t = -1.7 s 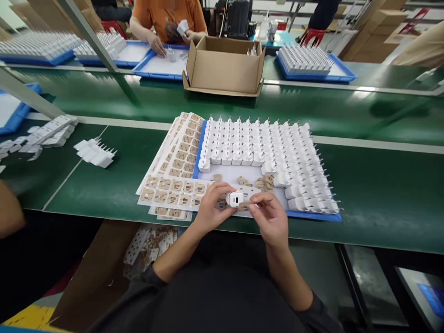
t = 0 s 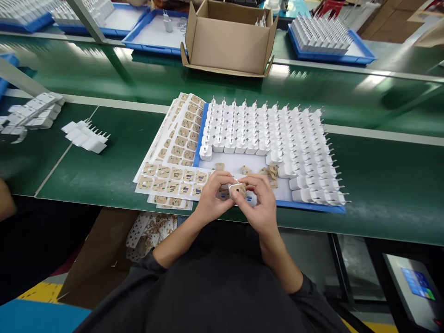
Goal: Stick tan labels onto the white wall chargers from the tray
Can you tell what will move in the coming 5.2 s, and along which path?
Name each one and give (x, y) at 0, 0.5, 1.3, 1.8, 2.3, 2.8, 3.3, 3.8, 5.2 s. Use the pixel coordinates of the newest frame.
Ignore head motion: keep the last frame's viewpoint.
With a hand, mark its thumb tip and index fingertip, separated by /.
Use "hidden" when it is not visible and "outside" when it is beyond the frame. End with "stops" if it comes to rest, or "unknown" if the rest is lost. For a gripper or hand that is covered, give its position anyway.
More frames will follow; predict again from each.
white wall charger: (237, 190) (236, 192) (235, 186) (235, 179) (123, 146) (106, 144) (109, 146) stops
white wall charger: (205, 153) (205, 153) (205, 153) (205, 153) (205, 153) (205, 153) (205, 153) (205, 153) (239, 182)
tan label: (237, 191) (236, 195) (256, 195) hidden hidden hidden hidden hidden hidden
tan label: hidden hidden hidden hidden hidden hidden hidden (227, 199) (246, 194)
left hand: (239, 194)/(235, 183) (239, 193)/(236, 186) (242, 194)/(232, 181) (241, 189)/(228, 175) (127, 154)/(117, 148) (126, 146)/(109, 138) (220, 202)/(225, 188) (218, 195)/(225, 185) (242, 195)/(235, 177)
right hand: (235, 192)/(239, 180) (241, 187)/(238, 185) (269, 188)/(265, 188) (254, 183)/(246, 180) (251, 184)/(247, 181) (242, 178)/(239, 172) (231, 191)/(228, 190) (233, 200)/(229, 201) (252, 191)/(253, 191)

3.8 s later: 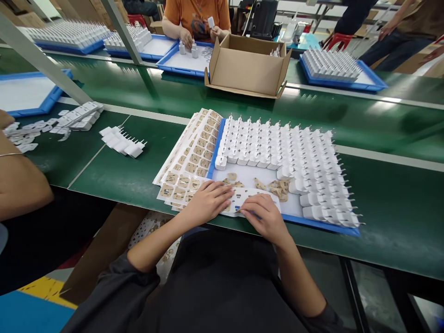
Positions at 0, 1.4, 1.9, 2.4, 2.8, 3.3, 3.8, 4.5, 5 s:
white wall charger: (221, 162) (254, 193) (251, 196) (250, 197) (250, 197) (249, 197) (249, 195) (251, 197) (252, 193)
tan label: (239, 208) (259, 205) (258, 200) (255, 200) (253, 199) (253, 198) (249, 198) (252, 199) (272, 183)
left hand: (230, 203)/(237, 195) (255, 205)/(249, 187) (252, 207)/(250, 189) (253, 207)/(250, 190) (252, 207)/(250, 191) (252, 207)/(250, 192) (251, 207)/(245, 194) (252, 208)/(246, 196) (253, 203)/(246, 188)
right hand: (245, 209)/(241, 210) (265, 202)/(265, 202) (266, 196)/(268, 196) (263, 196)/(265, 197) (257, 196)/(262, 195) (254, 194)/(258, 192) (254, 195)/(252, 189) (257, 196)/(254, 188) (279, 184)/(276, 180)

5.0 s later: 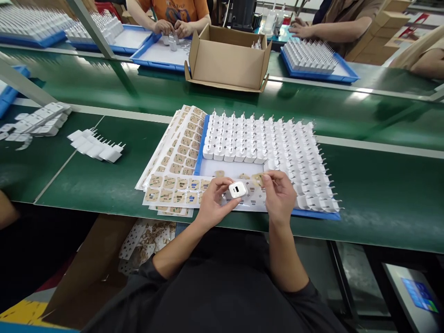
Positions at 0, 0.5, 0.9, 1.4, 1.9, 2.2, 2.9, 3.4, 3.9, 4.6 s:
white wall charger: (238, 190) (212, 181) (126, 158) (123, 156) stops
white wall charger: (229, 155) (229, 155) (229, 155) (229, 155) (229, 155) (229, 155) (229, 155) (230, 156) (232, 180) (239, 187)
tan label: (258, 178) (241, 177) hidden hidden hidden hidden hidden hidden hidden hidden
tan label: hidden hidden hidden hidden hidden (227, 205) (248, 200) (251, 195) (253, 180) (249, 193)
white sheet of tan labels: (199, 192) (199, 192) (199, 192) (199, 192) (217, 213) (218, 214) (212, 183) stops
left hand: (240, 199)/(232, 185) (212, 190)/(200, 173) (131, 163)/(121, 157) (175, 172)/(178, 167) (224, 213)/(225, 197) (224, 215)/(226, 198) (225, 171)/(228, 156) (226, 159)/(235, 157) (232, 184)/(230, 170) (232, 179)/(232, 178)
right hand: (265, 178)/(262, 174) (247, 184)/(242, 181) (245, 185)/(241, 182) (245, 184)/(239, 180) (232, 199)/(228, 197) (227, 203)/(223, 202) (256, 197)/(254, 199) (258, 195)/(257, 196) (260, 179)/(258, 180) (260, 189)/(261, 189)

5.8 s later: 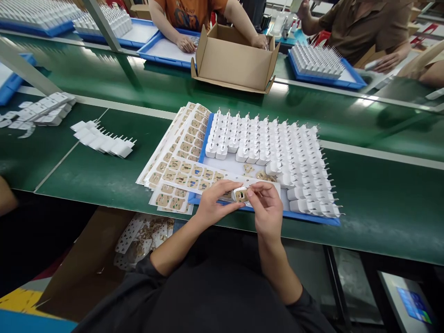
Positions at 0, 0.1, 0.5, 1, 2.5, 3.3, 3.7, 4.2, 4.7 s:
white wall charger: (238, 193) (238, 193) (237, 194) (239, 193) (236, 192) (236, 189) (228, 187) (131, 150) (133, 155)
tan label: (240, 195) (240, 195) (238, 196) (241, 193) (238, 193) (238, 197) (259, 174) (245, 168) hidden
white sheet of tan labels: (216, 180) (216, 180) (216, 180) (216, 180) (216, 180) (216, 180) (216, 180) (216, 180) (215, 190)
left hand: (244, 204)/(243, 185) (244, 204)/(243, 186) (243, 203)/(244, 186) (238, 197)/(243, 185) (238, 198)/(238, 190) (240, 197)/(235, 184) (227, 194)/(224, 176) (134, 157)/(128, 150) (207, 187)/(213, 178)
right hand: (249, 190)/(252, 188) (249, 191)/(252, 188) (245, 191)/(252, 185) (237, 194)/(243, 180) (245, 191)/(241, 185) (247, 201)/(245, 202) (266, 170)/(264, 166) (256, 174)/(252, 171) (231, 179)/(227, 175)

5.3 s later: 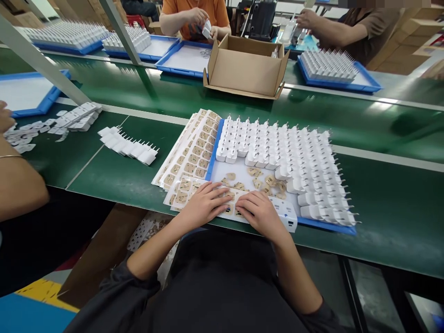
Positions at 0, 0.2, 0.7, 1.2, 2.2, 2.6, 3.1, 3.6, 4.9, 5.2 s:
white wall charger: (250, 160) (250, 160) (250, 160) (250, 160) (250, 160) (250, 160) (254, 160) (248, 180) (242, 203) (241, 203)
tan label: hidden (240, 206) (239, 207) (245, 205) (251, 198) (260, 195) (259, 192) (259, 198) (256, 209) (254, 209)
white sheet of tan labels: (232, 204) (232, 201) (234, 202) (233, 201) (243, 190) stops
left hand: (227, 206)/(234, 198) (228, 204)/(236, 196) (235, 213)/(240, 201) (233, 212)/(238, 201) (248, 204)/(247, 201) (249, 175)/(252, 159) (252, 164)/(259, 164) (251, 168)/(244, 171) (245, 216)/(249, 195) (244, 216)/(248, 195)
right hand: (238, 207)/(235, 208) (245, 207)/(242, 207) (236, 209)/(243, 209) (249, 206)/(246, 203) (259, 198)/(258, 199) (270, 198)/(268, 199) (266, 196)/(264, 197) (267, 203)/(264, 204) (261, 203)/(261, 203) (259, 202)/(259, 204)

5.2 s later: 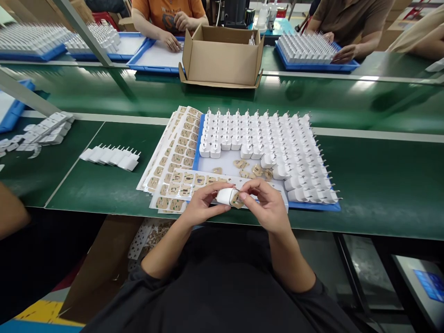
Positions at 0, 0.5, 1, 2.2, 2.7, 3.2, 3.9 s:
white wall charger: (227, 196) (225, 197) (226, 198) (227, 196) (226, 198) (237, 199) (227, 193)
tan label: (237, 200) (235, 201) (235, 201) (231, 196) (232, 200) (248, 207) (239, 193)
left hand: (230, 208)/(232, 187) (228, 208)/(231, 189) (228, 210)/(231, 190) (226, 208)/(223, 189) (228, 211)/(228, 191) (228, 203)/(238, 190) (228, 205)/(224, 186)
right hand: (241, 192)/(241, 194) (238, 194)/(239, 194) (238, 195)/(239, 195) (226, 204)/(226, 190) (232, 193)/(228, 190) (254, 210)/(251, 209) (247, 188)/(247, 188)

